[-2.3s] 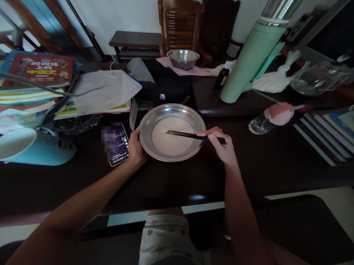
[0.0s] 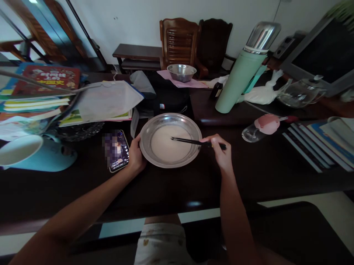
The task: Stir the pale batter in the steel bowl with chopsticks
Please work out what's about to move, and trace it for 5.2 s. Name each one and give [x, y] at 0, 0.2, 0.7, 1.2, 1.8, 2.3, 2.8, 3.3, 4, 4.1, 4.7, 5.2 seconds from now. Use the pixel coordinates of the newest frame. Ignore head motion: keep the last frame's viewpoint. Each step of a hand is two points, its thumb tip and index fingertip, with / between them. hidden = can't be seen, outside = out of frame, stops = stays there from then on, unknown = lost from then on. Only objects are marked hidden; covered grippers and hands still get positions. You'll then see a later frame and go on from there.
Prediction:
pair of black chopsticks: [199, 143] [196, 150] [194, 147] [191, 146] [196, 142] [201, 145] [200, 148] [197, 148] [197, 142] [202, 145] [197, 148] [194, 147]
right hand: [211, 137]/[201, 143] [212, 138]/[201, 147] [207, 140]/[198, 147] [204, 143]/[196, 148] [209, 139]/[199, 146] [216, 137]/[204, 145] [215, 137]/[203, 147] [211, 138]/[200, 147] [208, 139]/[199, 143] [217, 136]/[205, 144] [211, 138]/[200, 147] [208, 141]/[198, 148]

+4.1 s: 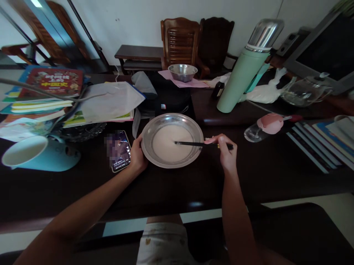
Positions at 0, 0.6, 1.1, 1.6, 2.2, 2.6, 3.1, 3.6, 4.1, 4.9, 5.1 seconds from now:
pair of black chopsticks: [204, 145] [198, 148] [196, 148] [194, 147] [197, 143] [193, 145] [194, 143] [196, 142] [198, 142] [193, 145] [201, 143]
right hand: [219, 136]/[206, 144] [213, 138]/[202, 147] [209, 141]/[199, 148] [206, 142]/[198, 148] [208, 140]/[199, 144] [205, 143]/[196, 147] [204, 142]/[197, 146] [207, 141]/[198, 144] [208, 140]/[200, 143] [205, 142]/[196, 147] [216, 138]/[204, 142]

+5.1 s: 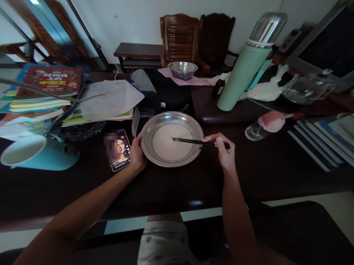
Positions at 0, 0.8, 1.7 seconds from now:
right hand: [216, 136]/[204, 140] [208, 139]/[199, 143] [206, 140]/[197, 144]

